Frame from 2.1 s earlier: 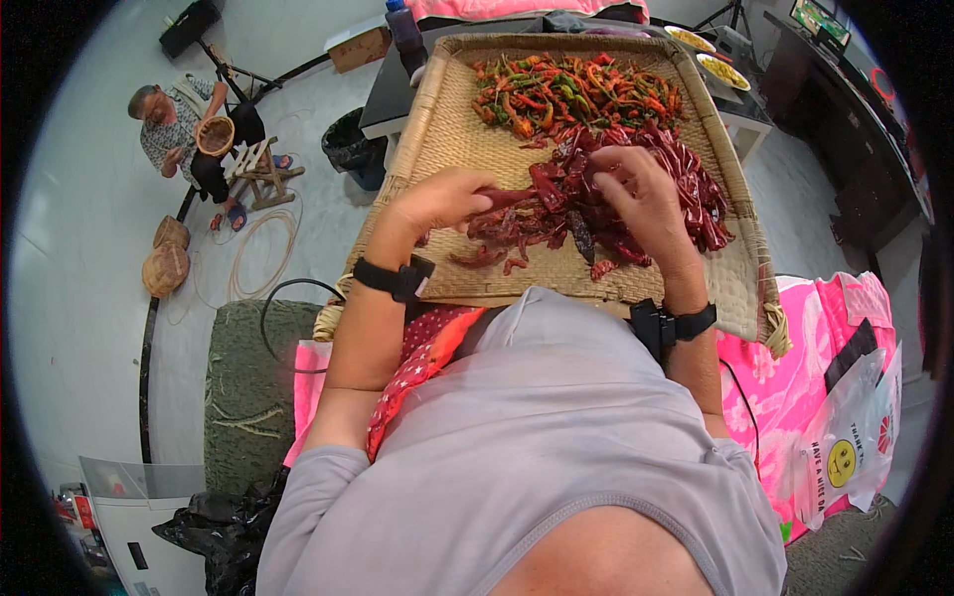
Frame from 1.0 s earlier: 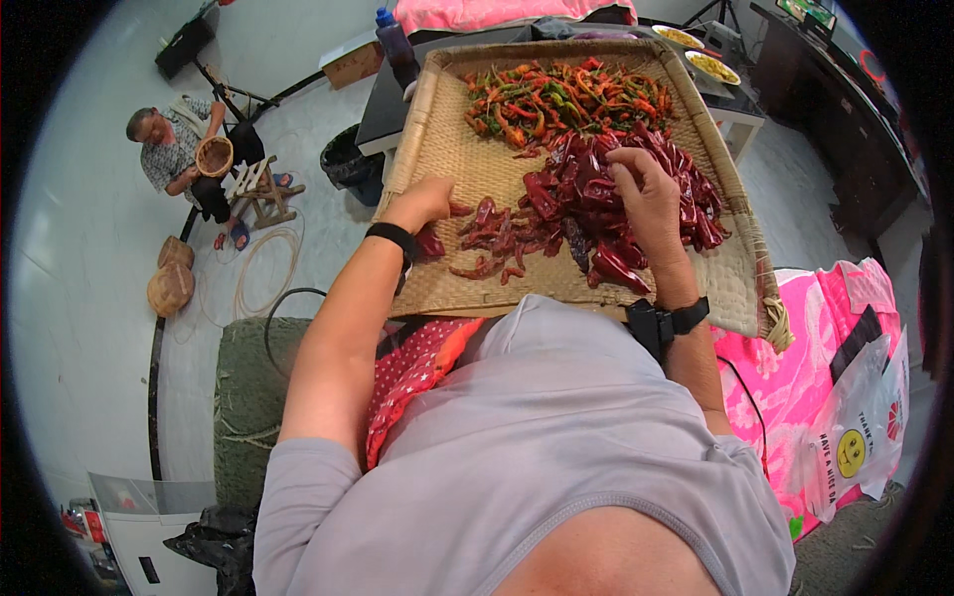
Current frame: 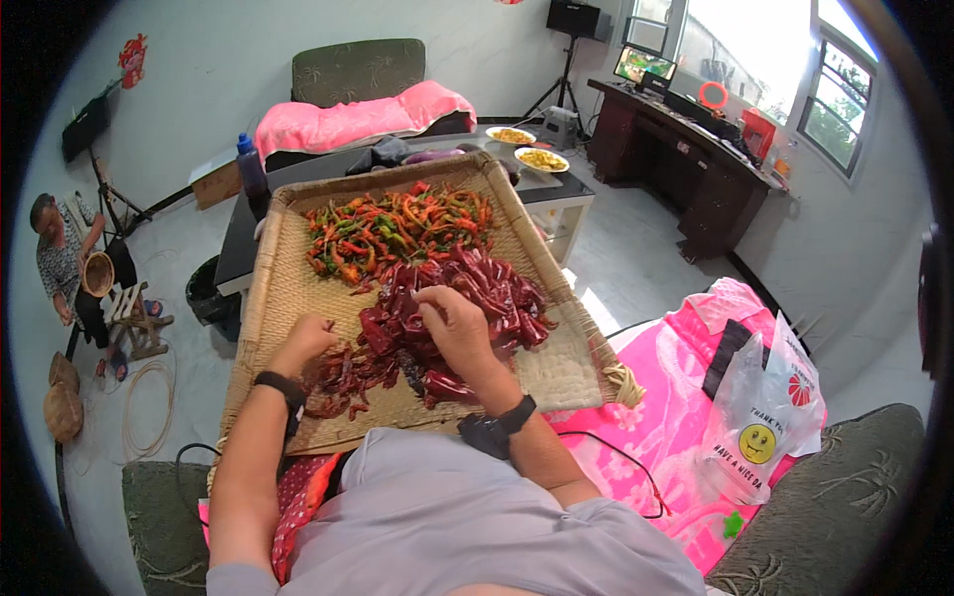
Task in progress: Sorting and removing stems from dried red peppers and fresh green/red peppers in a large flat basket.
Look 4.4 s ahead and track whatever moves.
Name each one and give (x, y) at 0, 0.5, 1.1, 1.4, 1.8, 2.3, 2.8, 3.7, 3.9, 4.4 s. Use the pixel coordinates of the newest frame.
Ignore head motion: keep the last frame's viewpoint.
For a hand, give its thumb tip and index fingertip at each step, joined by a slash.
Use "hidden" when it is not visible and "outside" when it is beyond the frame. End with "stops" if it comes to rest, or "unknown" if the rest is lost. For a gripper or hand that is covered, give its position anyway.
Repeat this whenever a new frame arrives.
small dried red pepper: hidden hidden hidden hidden hidden hidden hidden (347, 324) (319, 306) (299, 313)
left hand: (332, 343)/(318, 341) (402, 343)/(397, 320) (436, 362)/(428, 335) (421, 333)/(417, 319) (389, 347)/(382, 328) (285, 394)/(290, 359) (288, 400)/(300, 359) (350, 344)/(364, 313) (322, 333)/(316, 292) (340, 399)/(339, 372)
right hand: (424, 307)/(421, 296) (406, 318)/(405, 300) (463, 286)/(462, 274) (428, 302)/(428, 288) (420, 310)/(421, 300) (476, 281)/(483, 259) (469, 282)/(470, 265) (460, 289)/(454, 276) (461, 287)/(454, 275) (469, 298)/(464, 285)

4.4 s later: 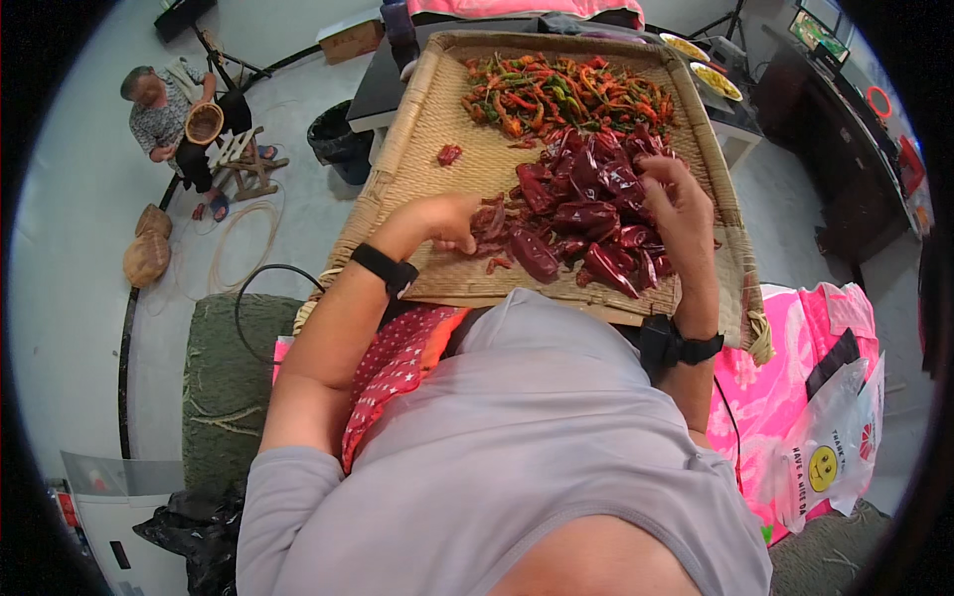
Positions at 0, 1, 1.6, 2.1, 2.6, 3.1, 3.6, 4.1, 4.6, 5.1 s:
wide dried red pepper: (534, 253) (577, 238) (433, 197) (420, 208) stops
pointed dried red pepper: hidden hidden hidden hidden (528, 184) (531, 175) (521, 149) (453, 141) hidden hidden
left hand: (470, 254)/(474, 226) (569, 249)/(588, 213) (432, 189)/(420, 175) (552, 206)/(551, 184) (454, 185)/(448, 154) (495, 220)/(491, 204) (517, 192)/(508, 175) (460, 161)/(448, 159) (488, 192)/(485, 166) (478, 165)/(478, 158)
right hand: (649, 183)/(646, 168) (598, 256)/(598, 238) (564, 250)/(546, 243) (559, 200)/(549, 181) (545, 183)/(544, 177) (547, 185)/(539, 175) (525, 168)/(531, 143) (621, 171)/(624, 158) (621, 187)/(630, 175) (570, 183)/(566, 169)

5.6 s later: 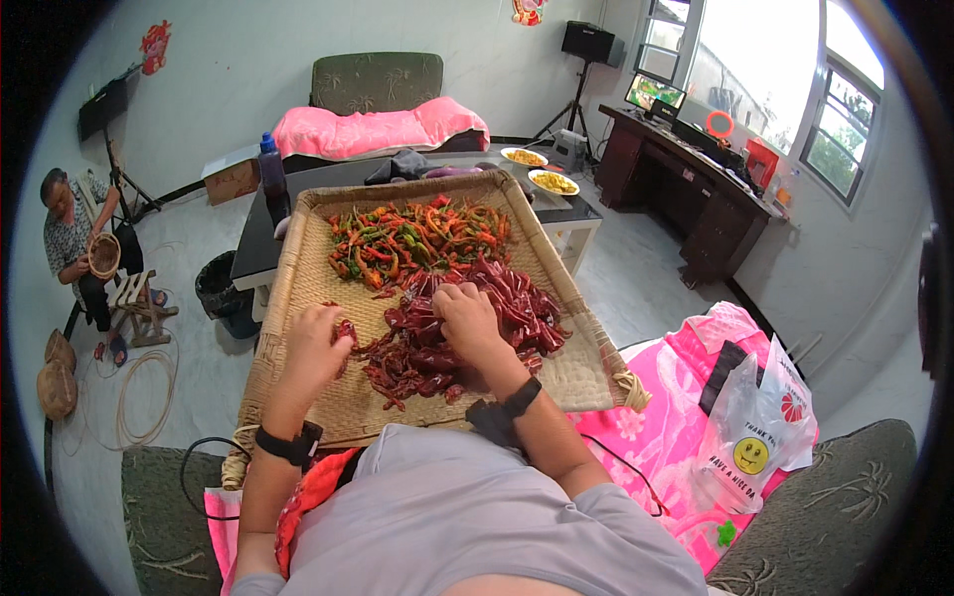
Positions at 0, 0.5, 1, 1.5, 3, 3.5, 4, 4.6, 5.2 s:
dark dried red pepper: hidden hidden hidden hidden (475, 358) (417, 347) (358, 334) hidden hidden
left hand: (341, 342)/(336, 311) (393, 353)/(390, 329) (340, 347)/(325, 319) (409, 368)/(408, 336) (348, 342)/(344, 318) (420, 360)/(416, 331) (362, 343)/(356, 326) (416, 369)/(411, 362) (338, 336)/(325, 318)
right hand: (448, 317)/(438, 305) (401, 336)/(401, 322) (446, 369)/(436, 346) (437, 340)/(424, 322) (478, 366)/(472, 345) (444, 360)/(445, 348) (439, 375)/(432, 362) (426, 374)/(424, 356) (434, 324)/(418, 308)

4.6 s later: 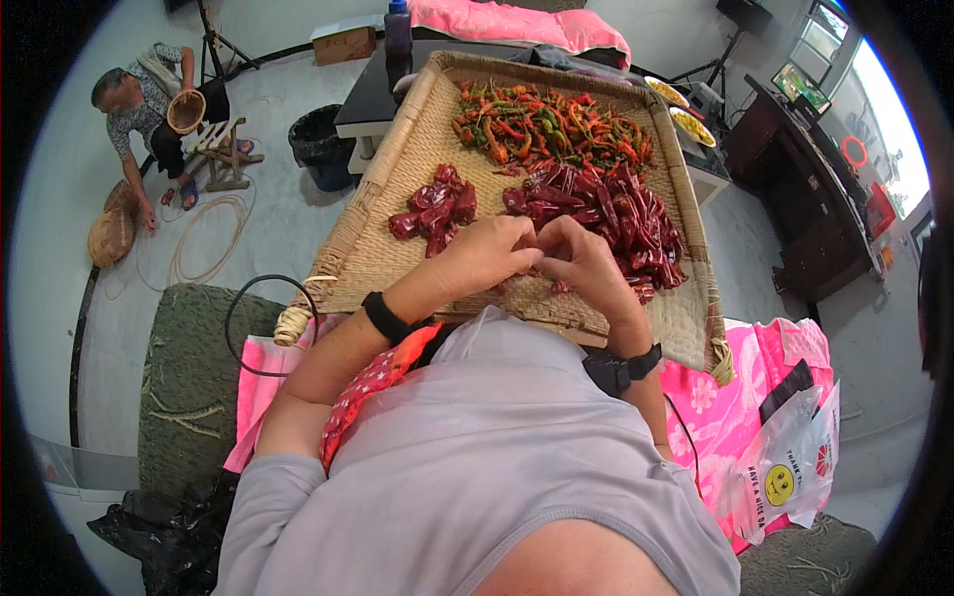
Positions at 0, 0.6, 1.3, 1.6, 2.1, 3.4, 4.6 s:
wrinkled dried red pepper: hidden (536, 201) (525, 190) (479, 165) hidden hidden hidden
left hand: (533, 256)/(528, 247) (454, 197)/(443, 175) (528, 214)/(532, 178) (473, 182)/(482, 158) (480, 221)/(480, 199) (440, 179)/(426, 156) (469, 215)/(465, 195)
right hand: (540, 265)/(544, 244) (557, 217)/(545, 195) (558, 199)/(561, 174) (554, 192)/(558, 170) (548, 219)/(542, 190) (517, 218)/(514, 209) (523, 198)/(527, 189)

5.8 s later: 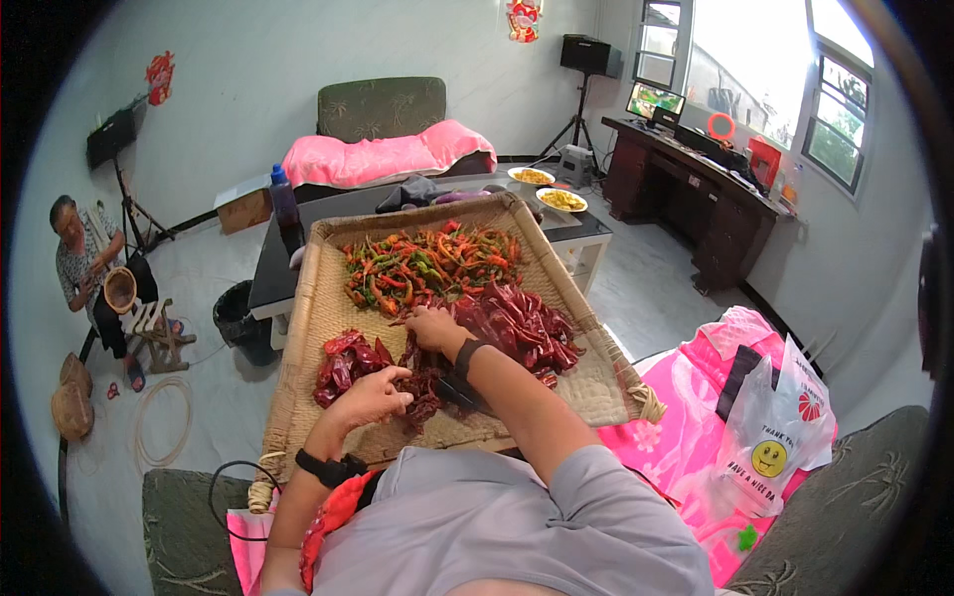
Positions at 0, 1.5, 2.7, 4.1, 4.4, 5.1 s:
thin dried red pepper: (408, 346) (367, 341) hidden hidden hidden hidden
left hand: (412, 399)/(408, 376) (377, 365)/(364, 343) (420, 366)/(413, 346) (341, 326)/(350, 328) (379, 340)/(382, 337) (359, 337)/(335, 316)
right hand: (420, 331)/(413, 325) (426, 357)/(425, 335) (416, 346)/(405, 339) (411, 333)/(409, 313) (443, 342)/(440, 329) (497, 300)/(499, 277)

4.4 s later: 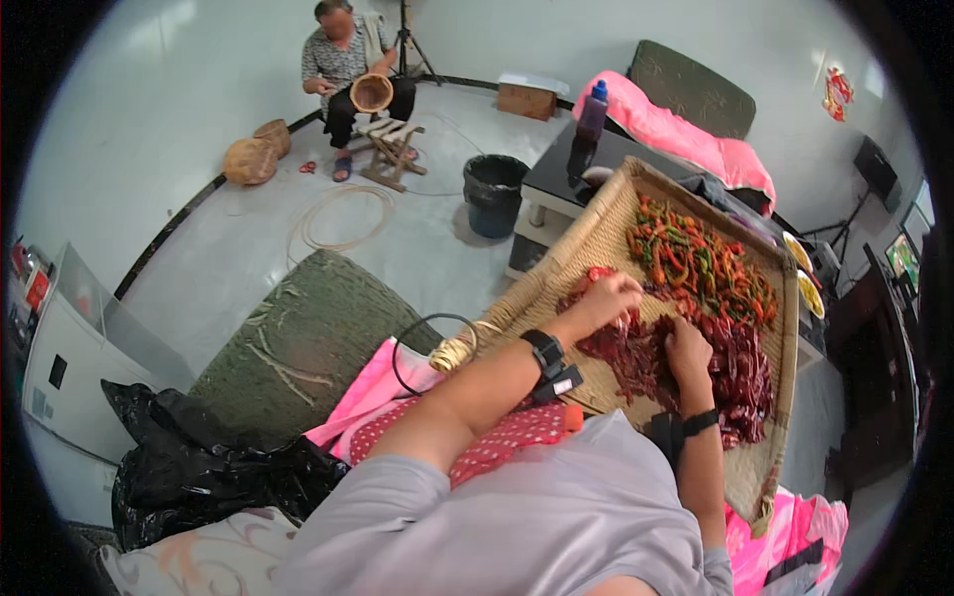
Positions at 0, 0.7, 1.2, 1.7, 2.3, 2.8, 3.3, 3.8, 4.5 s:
long dried red pepper: hidden hidden hidden hidden (661, 322) (683, 323) (650, 322) (609, 276) hidden
large dried red pepper: hidden hidden hidden hidden hidden hidden hidden (721, 357) (658, 323)
left hand: (643, 297)/(641, 296) (622, 280)/(612, 247) (636, 286)/(641, 281) (656, 300)/(657, 291) (645, 299)/(644, 300) (617, 271)/(616, 251) (646, 334)/(652, 317) (613, 273)/(596, 249) (648, 306)/(645, 302)
right hand: (673, 337)/(678, 324) (738, 338)/(753, 322) (741, 352)/(749, 340) (747, 325)/(759, 307) (661, 335)/(665, 311) (677, 330)/(685, 307) (657, 337)/(661, 319) (715, 367)/(726, 350) (685, 342)/(690, 327)

